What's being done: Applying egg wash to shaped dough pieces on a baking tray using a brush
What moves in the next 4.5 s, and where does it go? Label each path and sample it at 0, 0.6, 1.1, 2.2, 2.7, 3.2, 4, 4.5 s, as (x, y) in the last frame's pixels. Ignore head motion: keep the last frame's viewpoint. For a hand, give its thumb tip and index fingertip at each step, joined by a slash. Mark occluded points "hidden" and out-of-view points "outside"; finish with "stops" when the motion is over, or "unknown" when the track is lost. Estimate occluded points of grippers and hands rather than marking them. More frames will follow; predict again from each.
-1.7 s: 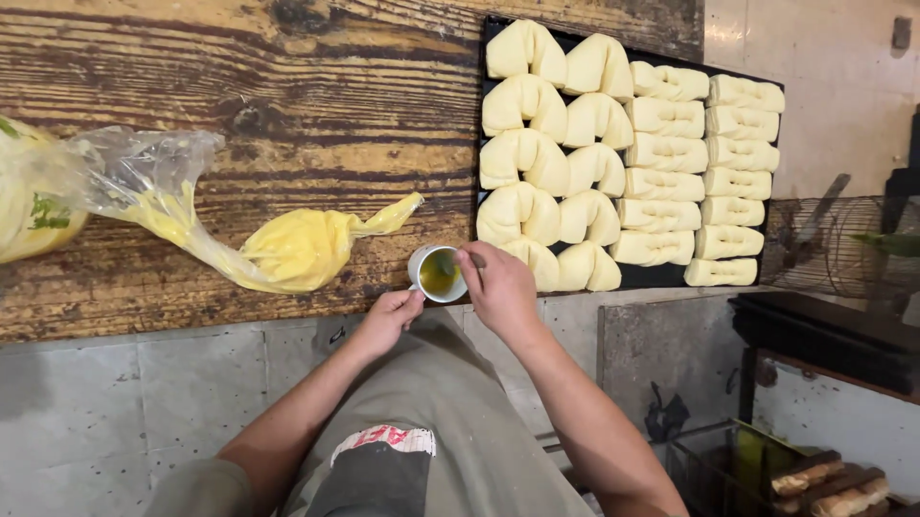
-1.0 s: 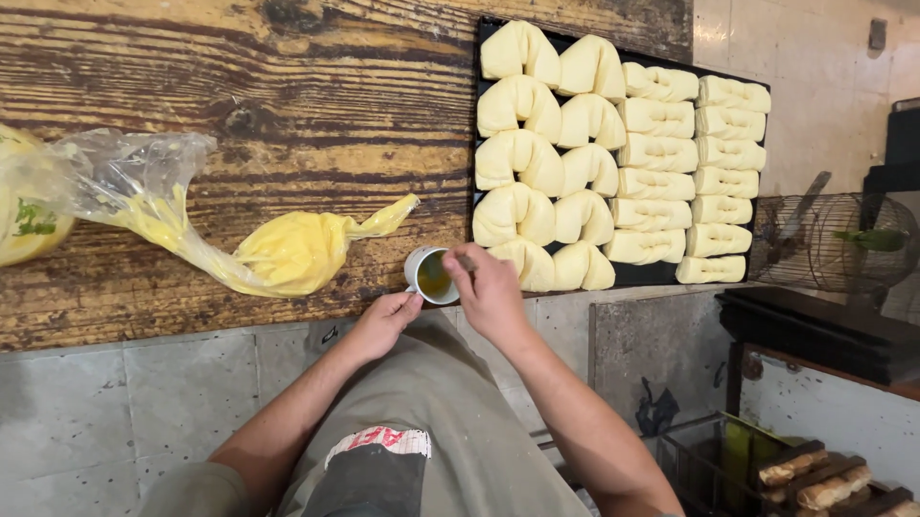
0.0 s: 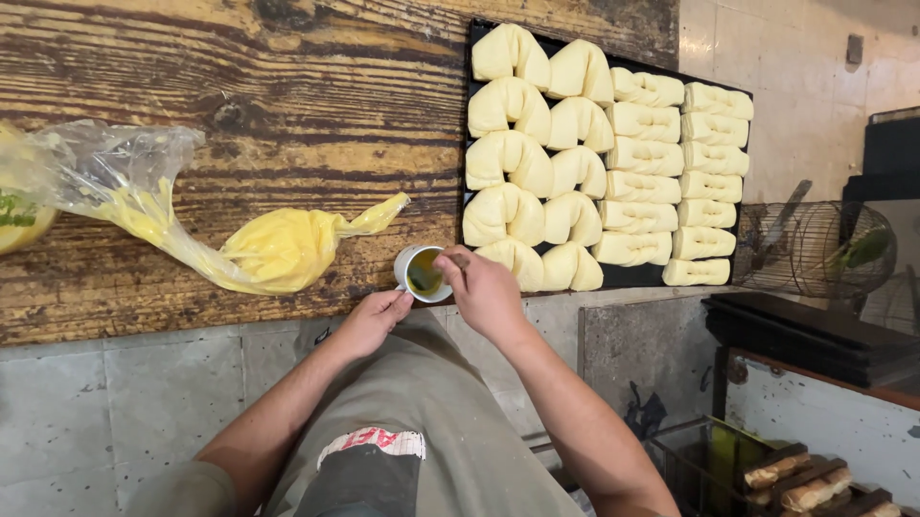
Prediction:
white mug: (423, 273) (423, 272) (421, 271) (423, 272) (425, 271) (461, 272) (435, 299) (446, 293)
pastry brush with blue head and clear handle: (444, 269) (446, 265) (447, 257) (447, 261) (450, 271) (525, 274) (534, 271) (528, 275)
left hand: (412, 292)/(398, 320) (411, 292)/(397, 318) (411, 293)/(397, 318) (411, 293)/(398, 321) (410, 291)/(400, 319) (449, 295)/(444, 325) (433, 332)/(444, 357) (443, 322)/(457, 346)
right hand: (441, 261)/(439, 262) (442, 257)/(439, 262) (443, 252)/(443, 252) (445, 252)/(437, 257) (453, 265)/(450, 262) (560, 293)/(532, 280) (561, 251)/(544, 263) (542, 277)/(542, 284)

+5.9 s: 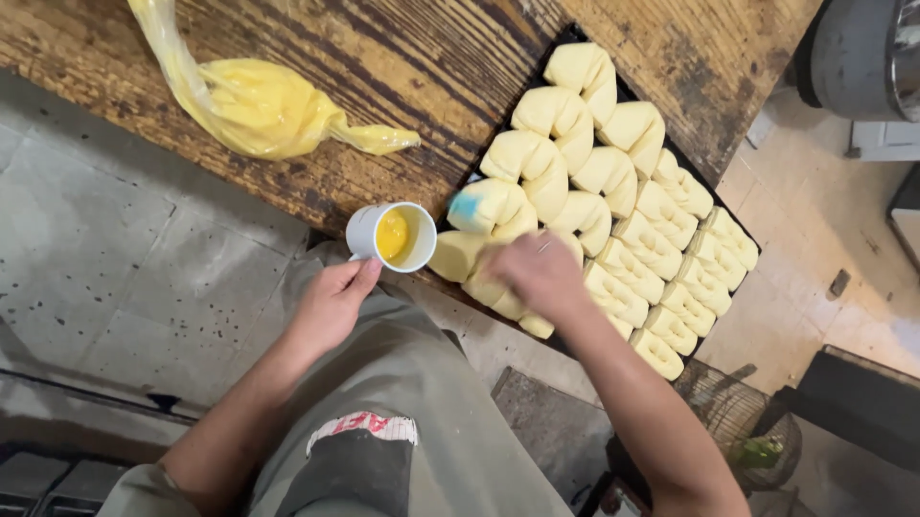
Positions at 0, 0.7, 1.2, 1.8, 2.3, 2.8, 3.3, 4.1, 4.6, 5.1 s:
white mug: (392, 237) (408, 225) (449, 208) (444, 181) (412, 159) (424, 161) (421, 149) (464, 130) (497, 104) (440, 130)
pastry brush with blue head and clear handle: (489, 237) (492, 250) (484, 223) (587, 137) (509, 174) (576, 108) (544, 126) (565, 143) (620, 82) (606, 49)
left hand: (373, 261)/(366, 298) (388, 245)/(378, 287) (436, 225)/(412, 261) (426, 196)/(413, 233) (394, 180)/(385, 216) (402, 177)/(397, 213) (403, 168)/(396, 208) (452, 142)/(436, 188) (488, 118)/(467, 163) (417, 145)/(420, 179)
right hand: (531, 219)/(530, 213) (509, 284)/(511, 284) (504, 227)/(492, 222) (595, 144)/(590, 143) (509, 197)/(508, 193) (583, 129)/(579, 120) (548, 144)/(546, 139) (623, 157)/(590, 161) (688, 75)/(648, 84) (613, 53)/(614, 51)

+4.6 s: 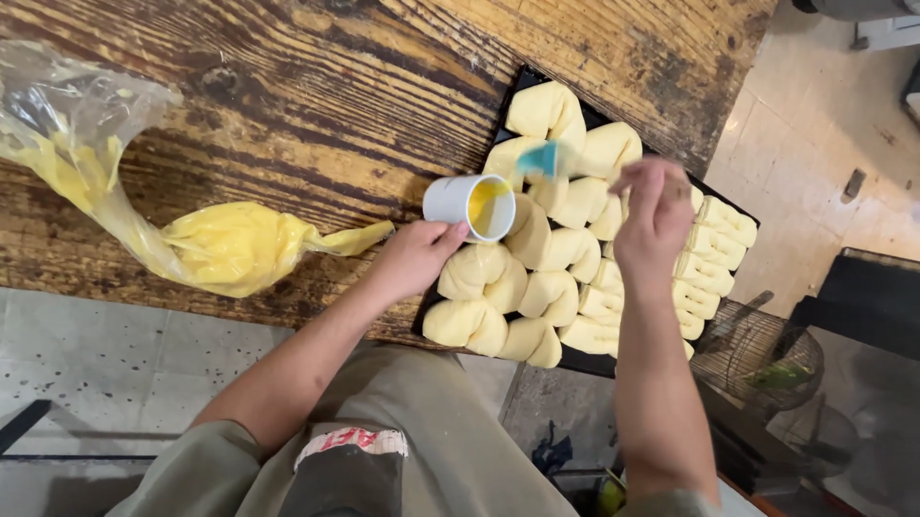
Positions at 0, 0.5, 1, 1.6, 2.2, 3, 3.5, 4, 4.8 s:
white mug: (470, 207) (419, 237) (408, 242) (441, 274) (496, 351) (457, 382) (462, 372) (453, 365) (480, 370)
pastry brush with blue head and clear handle: (589, 169) (571, 112) (550, 134) (565, 319) (587, 368) (565, 344) (537, 392) (548, 351) (571, 307)
left hand: (464, 228)/(452, 266) (400, 265)/(410, 285) (392, 275)/(384, 311) (423, 299)/(404, 331) (479, 375)/(471, 406) (449, 410)/(451, 438) (455, 398)/(455, 423) (444, 393)/(447, 417) (471, 393)/(468, 424)
right hand: (657, 164)/(619, 166) (579, 114)/(579, 113) (559, 150)/(553, 160) (640, 364)/(597, 345) (625, 370)/(601, 364) (581, 355)/(572, 345) (546, 397)/(540, 390) (576, 364)/(567, 359) (584, 328)/(580, 318)

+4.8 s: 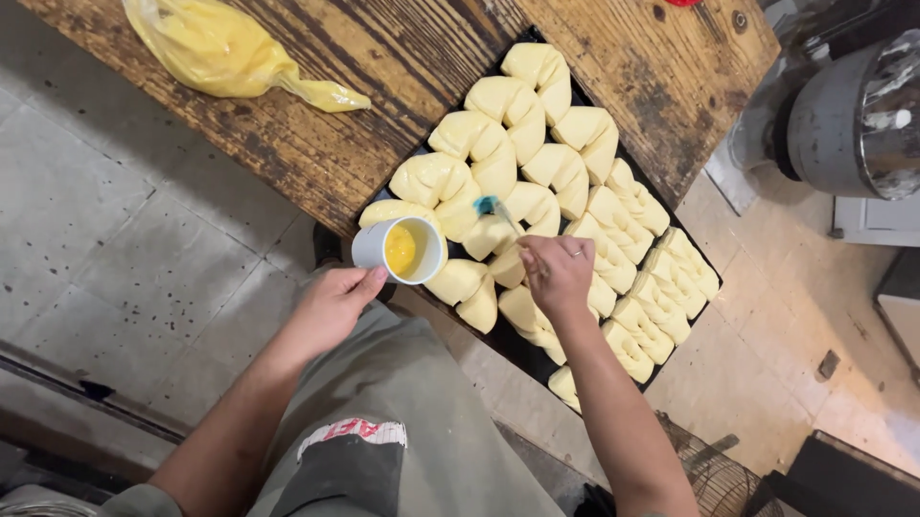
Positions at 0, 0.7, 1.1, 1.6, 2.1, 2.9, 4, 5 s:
white mug: (400, 248) (446, 237) (443, 218) (437, 212) (429, 206) (431, 184) (488, 139) (421, 151)
pastry brush with blue head and clear handle: (513, 227) (483, 245) (545, 181) (538, 187) (545, 177) (543, 201) (591, 138) (585, 93)
left hand: (381, 267)/(366, 309) (431, 253)/(412, 286) (429, 235)/(409, 271) (419, 226)/(401, 264) (405, 224)/(391, 261) (412, 195)/(384, 240) (477, 154)/(446, 190) (394, 169)/(373, 205)
right hand: (520, 252)/(520, 246) (509, 247)/(494, 245) (584, 177)/(561, 187) (554, 208)/(548, 215) (562, 188)/(559, 191) (561, 208)/(559, 211) (674, 126)/(628, 142) (616, 84)/(603, 89)

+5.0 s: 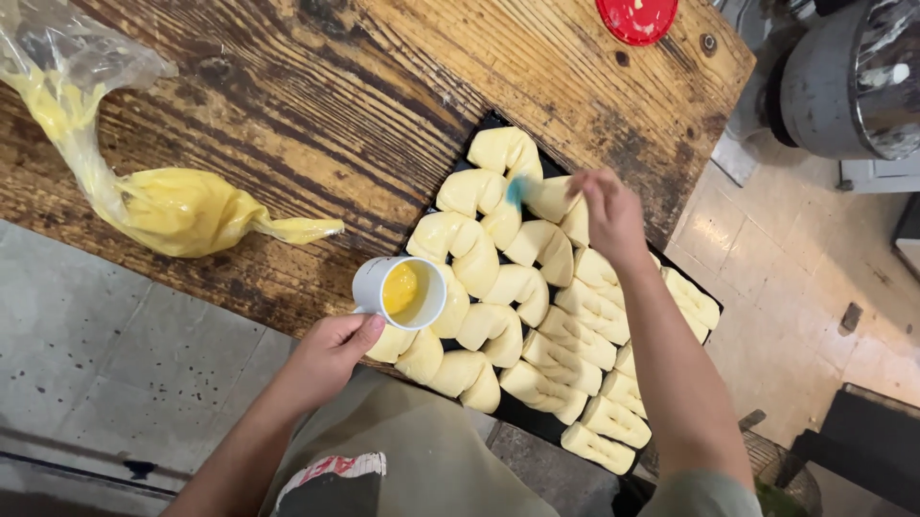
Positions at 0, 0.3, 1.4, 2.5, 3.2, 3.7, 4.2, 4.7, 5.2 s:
white mug: (400, 292) (408, 305) (408, 307) (418, 360) (426, 394) (399, 390) (408, 394) (405, 401) (408, 392)
pastry brush with blue head and clear handle: (553, 192) (552, 228) (560, 222) (583, 307) (537, 401) (491, 400) (523, 353) (508, 347) (483, 396)
left hand: (376, 318)/(361, 358) (384, 328)/(360, 363) (382, 333)/(368, 373) (396, 386)/(395, 416) (410, 412)/(392, 448) (383, 416)/(381, 444) (389, 419)/(389, 444) (388, 424)/(375, 462) (393, 414)/(376, 451)
right hand: (583, 184)/(571, 186) (586, 208)/(572, 214) (573, 235)/(567, 226) (652, 316)/(615, 311) (598, 401)/(564, 399) (521, 391)/(505, 393) (539, 357)/(533, 354) (518, 362)/(510, 366) (485, 403)/(486, 394)

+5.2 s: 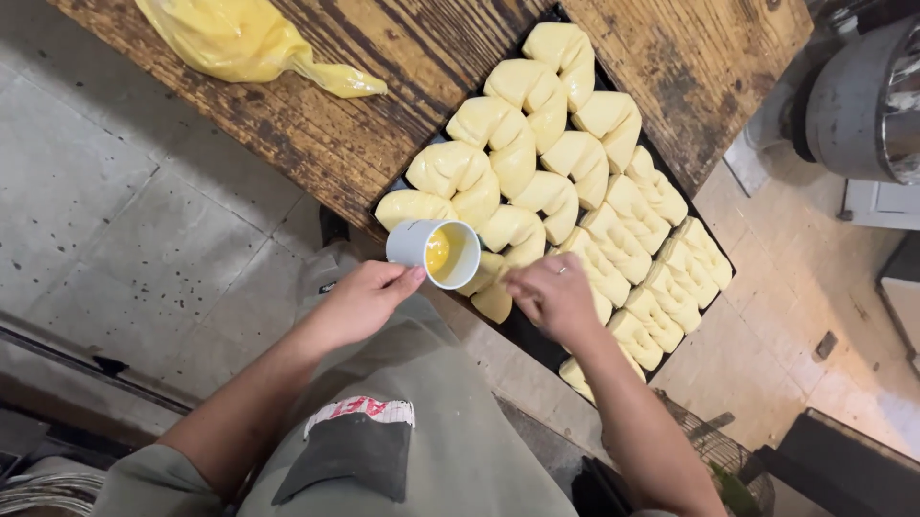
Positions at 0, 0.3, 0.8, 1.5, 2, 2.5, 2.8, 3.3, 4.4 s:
white mug: (434, 251) (440, 250) (482, 251) (474, 228) (465, 216) (472, 204) (486, 190) (538, 175) (492, 178)
pastry brush with blue head and clear handle: (503, 283) (579, 269) (573, 248) (592, 172) (620, 126) (609, 165) (591, 204) (602, 184) (663, 101)
left hand: (416, 270)/(393, 306) (429, 268)/(399, 302) (471, 266)/(447, 298) (459, 245)/(434, 276) (450, 230)/(427, 262) (456, 218)/(430, 253) (472, 205)/(440, 236) (524, 185)/(497, 217) (468, 191)/(436, 215)
right hand: (506, 287)/(506, 284) (648, 278)/(607, 281) (630, 238)/(600, 247) (606, 176)/(601, 173) (626, 139)/(625, 132) (616, 186)/(607, 185) (636, 224)/(607, 222) (652, 173)/(620, 186) (661, 103)/(655, 107)

